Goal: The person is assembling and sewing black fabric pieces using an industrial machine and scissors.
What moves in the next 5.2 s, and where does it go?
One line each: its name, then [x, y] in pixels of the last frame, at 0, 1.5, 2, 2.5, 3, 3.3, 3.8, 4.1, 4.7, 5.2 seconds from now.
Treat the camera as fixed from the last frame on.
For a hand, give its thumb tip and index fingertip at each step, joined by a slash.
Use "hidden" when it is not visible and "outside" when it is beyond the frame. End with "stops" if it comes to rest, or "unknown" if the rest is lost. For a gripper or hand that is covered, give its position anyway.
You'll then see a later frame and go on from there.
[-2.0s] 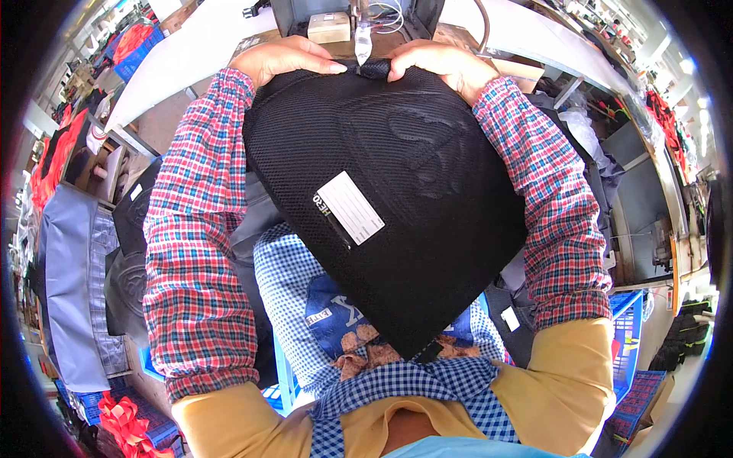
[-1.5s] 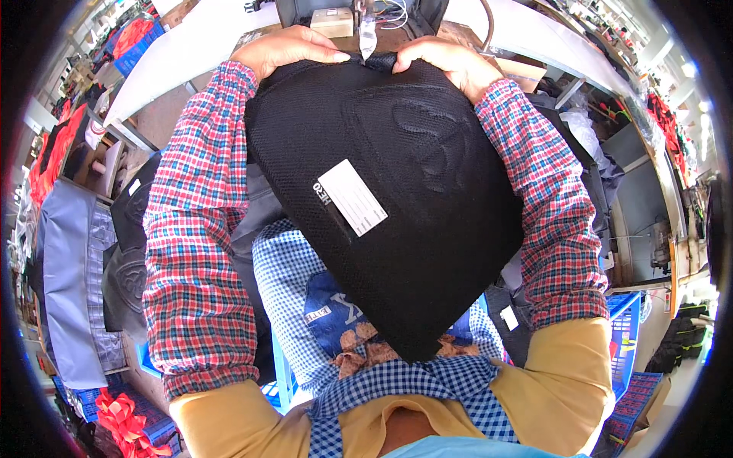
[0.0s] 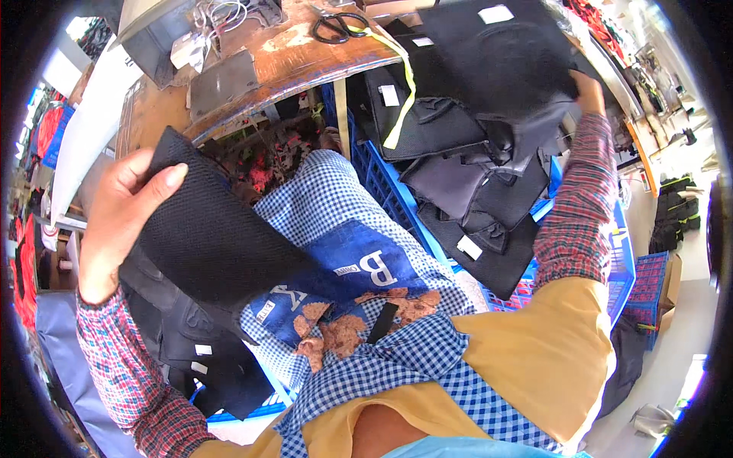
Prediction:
black-handled scissors with yellow ribbon: [332, 25] [332, 25] [338, 24] [304, 102] [305, 107] [325, 89] [327, 31] stops
black mesh panel with white label: [218, 235] [223, 279] [258, 253] [265, 260] [270, 260] [272, 255] [263, 220] [275, 175] [298, 127] [297, 131]
left hand: [180, 171]/[181, 168] [234, 196]/[238, 177] [272, 167]/[275, 155] [278, 164]/[281, 154] [281, 167]/[283, 155] [285, 163]/[288, 157] [265, 136]/[277, 132] [249, 88]/[261, 87] [228, 71]/[238, 74] unknown
right hand: [571, 68]/[576, 68] [261, 114]/[259, 121] [342, 34]/[343, 17] [339, 120]/[292, 86] [338, 103]/[309, 91] [346, 87]/[322, 75] [316, 30]/[319, 19] [265, 84]/[265, 80] [228, 50]/[230, 51] [231, 52]/[231, 52]

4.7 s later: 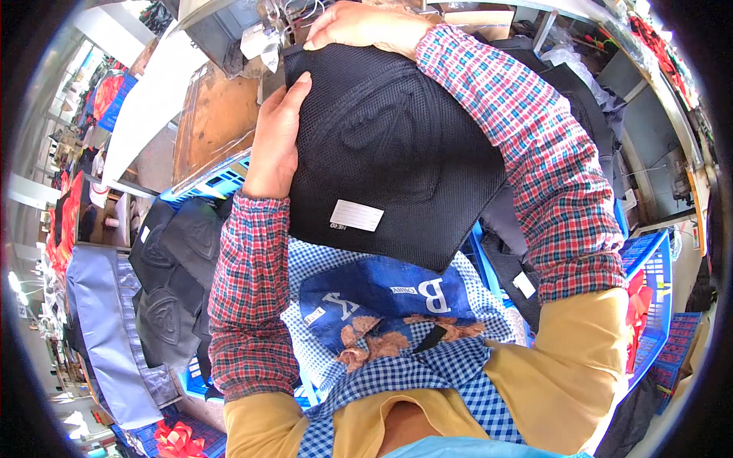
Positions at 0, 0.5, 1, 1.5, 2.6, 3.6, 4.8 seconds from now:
black mesh panel with white label: [384, 155] [383, 158] [398, 201] [570, 109] [526, 143] stops
smooth black embossed panel: hidden hidden hidden hidden [197, 250] [170, 251] [249, 273]
right hand: [305, 49]/[307, 49] [309, 52]/[309, 52] [324, 85]/[329, 81] [633, 84]/[634, 80] [378, 133]/[366, 131] [321, 222]/[318, 213] [363, 224]/[346, 202]

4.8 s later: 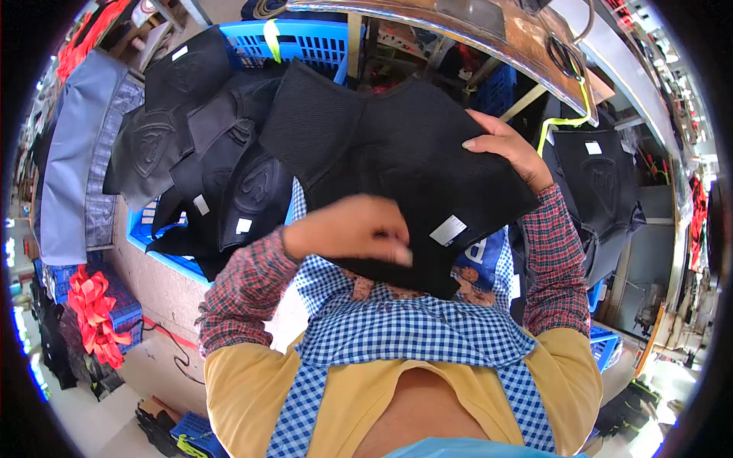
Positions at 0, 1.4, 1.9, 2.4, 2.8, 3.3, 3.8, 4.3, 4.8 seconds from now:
black-handled scissors with yellow ribbon: [564, 55] [564, 55] [557, 50] [551, 87] [498, 119] [491, 130] [483, 57] [475, 24] [469, 35]
smooth black embossed panel: [315, 120] [419, 174] [471, 162] [472, 172] [468, 184] [462, 187] [395, 91] [404, 37] [394, 46]
left hand: [398, 259]/[398, 243] [331, 65]/[334, 68] [420, 59]/[418, 57] [436, 74]/[430, 70] [442, 79]/[438, 78] [443, 88]/[440, 88] outside outside outside
right hand: [474, 142]/[453, 119] [389, 88]/[388, 97] [555, 48]/[561, 48] [543, 88]/[541, 72] [478, 141]/[488, 110] [474, 142]/[482, 126] [451, 73]/[452, 60] [444, 24]/[447, 24] [445, 32]/[441, 22]

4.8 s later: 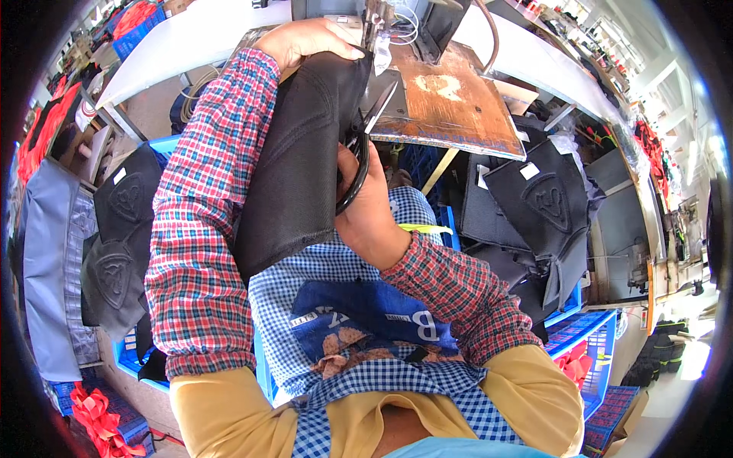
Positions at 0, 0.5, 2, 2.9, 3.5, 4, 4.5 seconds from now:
black-handled scissors with yellow ribbon: [362, 140] [403, 187] [487, 94] stops
smooth black embossed panel: [298, 166] [321, 219] [317, 411] [316, 390] [335, 259] [352, 228] [357, 207]
black mesh panel with white label: hidden hidden [530, 345] [482, 334] [466, 225] [457, 189] [453, 178]
left hand: [356, 56]/[360, 55] [346, 92]/[346, 95] [419, 357]/[365, 337] [389, 354]/[384, 306] [341, 132]/[349, 113] [348, 88]/[353, 71] [354, 80]/[355, 64]
right hand: [339, 142]/[336, 127] [375, 192]/[376, 167] [516, 276]/[518, 252] [420, 354]/[389, 300] [397, 145]/[399, 128] [390, 95]/[390, 90] [391, 86]/[385, 74]

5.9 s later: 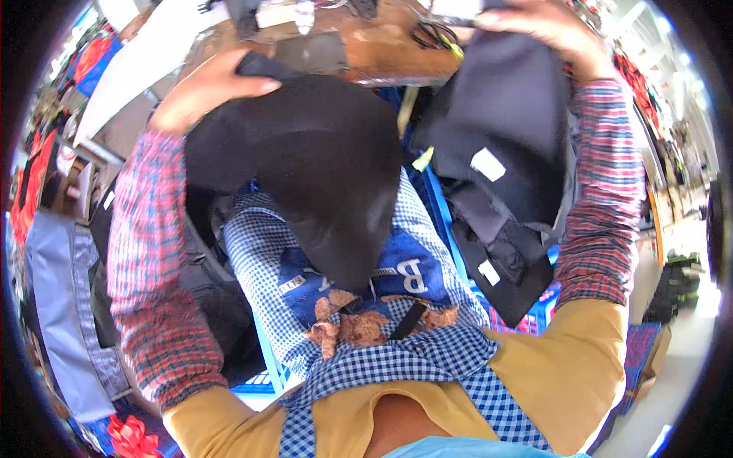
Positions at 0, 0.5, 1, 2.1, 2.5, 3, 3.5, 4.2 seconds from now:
smooth black embossed panel: [321, 166] [328, 207] [354, 219] [289, 301] [281, 293] [229, 364] [148, 308] [252, 127]
black mesh panel with white label: [504, 126] [544, 159] [544, 159] [544, 159] [544, 159] [544, 159] hidden hidden
black mesh panel with white label: hidden hidden hidden [470, 268] [441, 275] [374, 287] [245, 301] [398, 125]
left hand: [270, 89]/[269, 72] [244, 183]/[230, 170] [285, 203]/[260, 183] [277, 224]/[287, 213] [179, 246]/[178, 240] [160, 298]/[169, 300] [137, 255]/[131, 232] [275, 75]/[278, 72]
right hand: [487, 21]/[484, 15] [588, 91]/[589, 95] [445, 168]/[427, 123] [418, 237]/[414, 211] [148, 145]/[134, 180] [174, 279]/[153, 271] [158, 192]/[209, 162] [329, 59]/[360, 60]

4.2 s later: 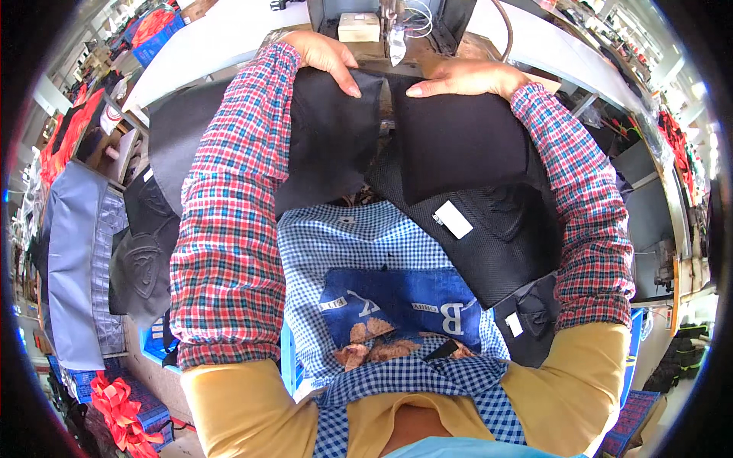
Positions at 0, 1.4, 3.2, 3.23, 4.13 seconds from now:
smooth black embossed panel: [321, 143] [337, 135] [315, 235] [308, 227] [317, 143]
black mesh panel with white label: [475, 183] [489, 168] [573, 233] stops
left hand: [354, 96]/[354, 93] [354, 68]/[357, 65] [302, 108]/[294, 110] [303, 100]/[294, 102] [339, 51]/[338, 39]
right hand: [412, 94]/[437, 98] [444, 66]/[456, 73] [335, 135]/[325, 121] [335, 129]/[325, 117] [356, 70]/[351, 65]

